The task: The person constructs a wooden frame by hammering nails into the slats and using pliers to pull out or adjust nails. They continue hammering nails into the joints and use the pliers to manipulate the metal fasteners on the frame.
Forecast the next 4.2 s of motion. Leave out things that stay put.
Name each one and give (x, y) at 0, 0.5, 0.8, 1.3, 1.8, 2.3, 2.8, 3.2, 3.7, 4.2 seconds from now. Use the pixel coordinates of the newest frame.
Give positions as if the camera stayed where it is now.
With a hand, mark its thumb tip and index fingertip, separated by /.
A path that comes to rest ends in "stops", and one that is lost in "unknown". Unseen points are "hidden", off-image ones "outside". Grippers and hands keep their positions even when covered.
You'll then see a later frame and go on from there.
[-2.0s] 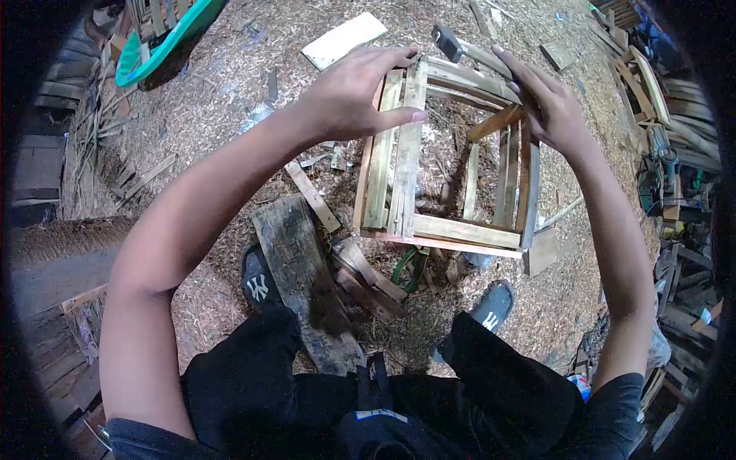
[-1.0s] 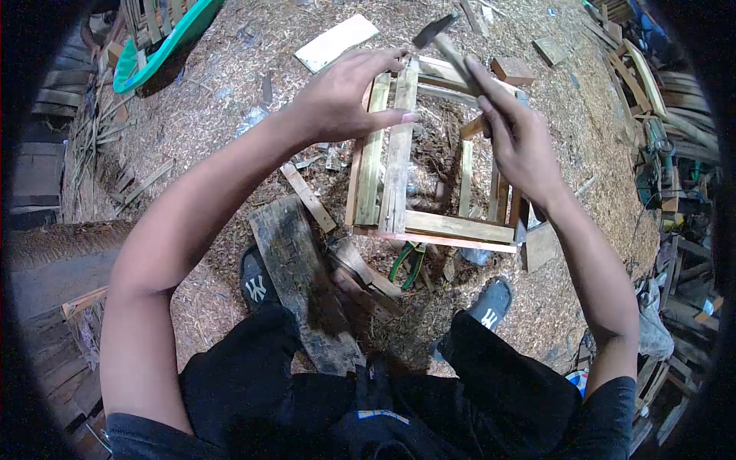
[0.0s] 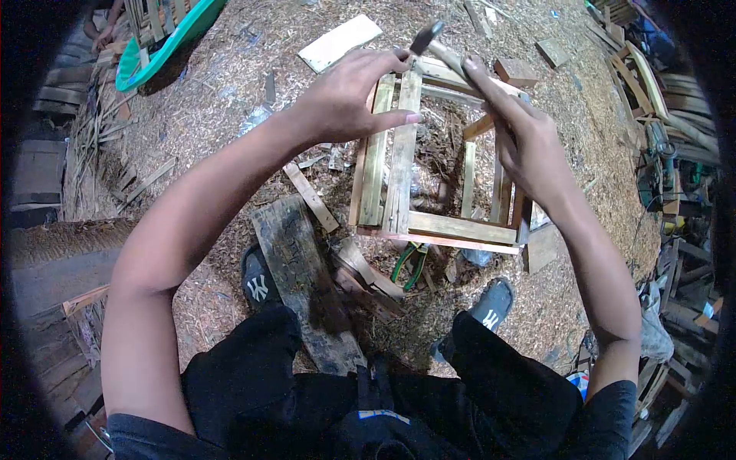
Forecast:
wooden-handled hammer: (460, 69) (455, 73) (455, 71) (479, 88) (466, 74) (462, 73) (466, 75) (466, 63) (471, 60) (472, 110)
right hand: (495, 119)/(468, 66) (497, 115)/(467, 71) (503, 112)/(467, 71) (490, 103)/(472, 82) (486, 117)/(476, 69) (487, 119)/(469, 70) (495, 118)/(479, 69) (495, 95)/(478, 54) (495, 95)/(479, 51) (475, 118)/(470, 88)

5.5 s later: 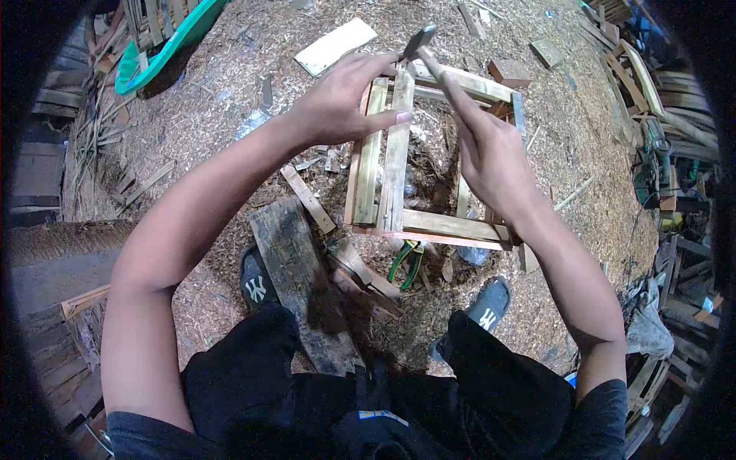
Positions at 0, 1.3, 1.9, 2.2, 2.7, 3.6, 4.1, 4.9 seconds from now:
wooden-handled hammer: (439, 75) (442, 78) (452, 60) (441, 78) (468, 81) stops
pale wooden slat: (396, 151) (396, 150) (397, 151) (396, 151) (397, 150) (399, 133) stops
left hand: (396, 112)/(392, 72) (396, 109)/(396, 67) (395, 120)/(390, 79) (404, 119)/(394, 56) (415, 96)/(394, 49) (406, 48)/(398, 43) (410, 77)/(413, 73) (406, 57)/(399, 51)
right hand: (464, 129)/(451, 72) (469, 132)/(451, 73) (474, 117)/(467, 61) (466, 109)/(447, 70) (479, 99)/(471, 68) (474, 101)/(469, 70) stops

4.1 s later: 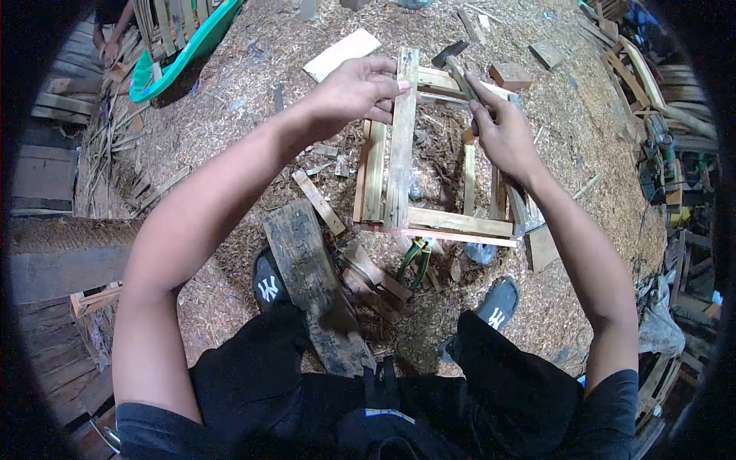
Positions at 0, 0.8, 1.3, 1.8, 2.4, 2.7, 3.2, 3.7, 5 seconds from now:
wooden-handled hammer: (465, 87) (466, 86) (465, 86) (470, 89) (471, 100) (483, 111) (466, 96) stops
green and yellow pliers: (415, 260) (415, 260) (415, 260) (415, 260) (415, 260) (415, 260) (415, 260) (417, 256) (534, 147)
pale wooden slat: (401, 138) (399, 136) (398, 136) (402, 137) (398, 146) (399, 147) (401, 146) (402, 158) (404, 147)
left hand: (409, 82)/(412, 79) (404, 63)/(399, 58) (403, 66)/(393, 57) (409, 83)/(393, 63) (407, 109)/(389, 68) (405, 120)/(391, 58) (398, 139)/(383, 75) (404, 145)/(392, 81) (409, 120)/(396, 89)
right hand: (473, 104)/(469, 76) (474, 104)/(468, 78) (473, 105)/(468, 78) (477, 110)/(478, 86) (472, 117)/(481, 93) (485, 115)/(489, 89) (436, 276)/(428, 264) (411, 259)/(433, 255) (576, 202)/(547, 180)

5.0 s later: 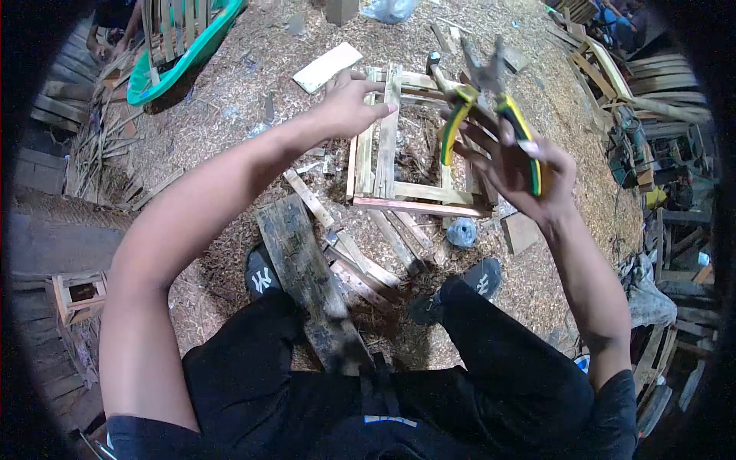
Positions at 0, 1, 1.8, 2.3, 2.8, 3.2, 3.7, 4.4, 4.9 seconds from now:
green and yellow pliers: (490, 109) (415, 96) (418, 105) (391, 93) (390, 95) (422, 88) (448, 91) (427, 95) (431, 88)
pale wooden slat: (388, 136) (390, 138) (391, 139) (390, 150) (390, 158) (391, 137) (400, 126) stops
left hand: (392, 111)/(380, 88) (401, 128)/(380, 90) (399, 125)/(380, 88) (397, 129)/(382, 86) (395, 131)/(380, 86) (398, 124)/(380, 88) (406, 96)/(397, 81) (406, 105)/(403, 78) (404, 107)/(403, 79)
right hand: (530, 146)/(506, 137) (425, 130)/(430, 104) (427, 114)/(436, 123) (390, 102)/(425, 122) (371, 102)/(423, 103) (416, 76)/(432, 106) (430, 106)/(438, 109) (433, 103)/(419, 104) (433, 84)/(418, 99)

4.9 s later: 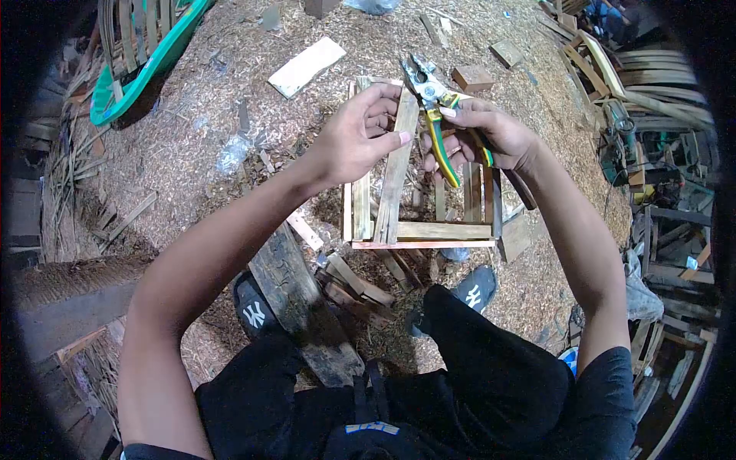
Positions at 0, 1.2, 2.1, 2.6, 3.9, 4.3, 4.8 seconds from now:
green and yellow pliers: (442, 113) (458, 80) (452, 65) (458, 109) (449, 110) (452, 112) (486, 97)
left hand: (407, 134)/(404, 97) (416, 134)/(405, 101) (419, 131)/(422, 98) (412, 132)/(415, 97) (419, 128)/(415, 105) (421, 131)/(411, 109) (419, 131)/(406, 110)
right hand: (444, 109)/(423, 122) (423, 86)/(442, 93) (435, 78)/(439, 86) (461, 115)/(448, 115) (441, 101)/(438, 130) (435, 105)/(448, 134) (474, 92)/(481, 116)

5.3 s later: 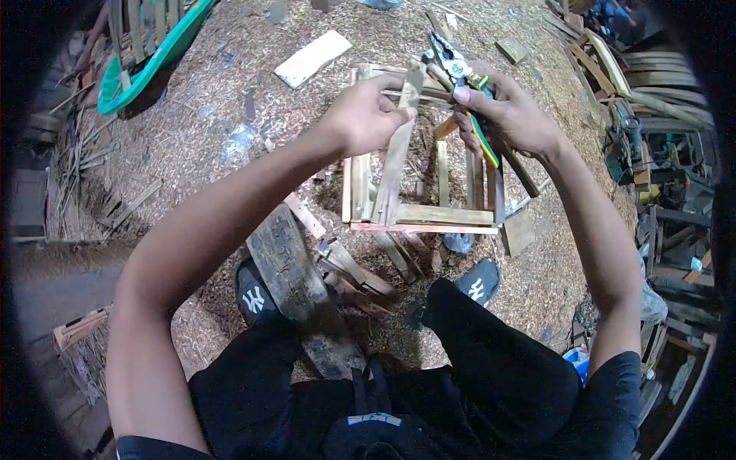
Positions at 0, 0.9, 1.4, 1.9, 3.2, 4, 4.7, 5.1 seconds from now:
green and yellow pliers: (468, 92) (294, 266) (293, 258) (295, 266) (410, 254) stops
left hand: (407, 118)/(394, 93) (208, 212)/(215, 204) (220, 216)/(228, 213) (219, 212)/(227, 208) (414, 126)/(369, 74) (389, 124)/(371, 84) (380, 125)/(375, 87) (381, 124)/(374, 81)
right hand: (453, 93)/(465, 122) (271, 257)/(286, 267) (273, 251)/(291, 264) (275, 254)/(289, 259) (427, 262)/(415, 244) (371, 94)/(378, 109) (373, 94)/(377, 113) (370, 94)/(381, 116)

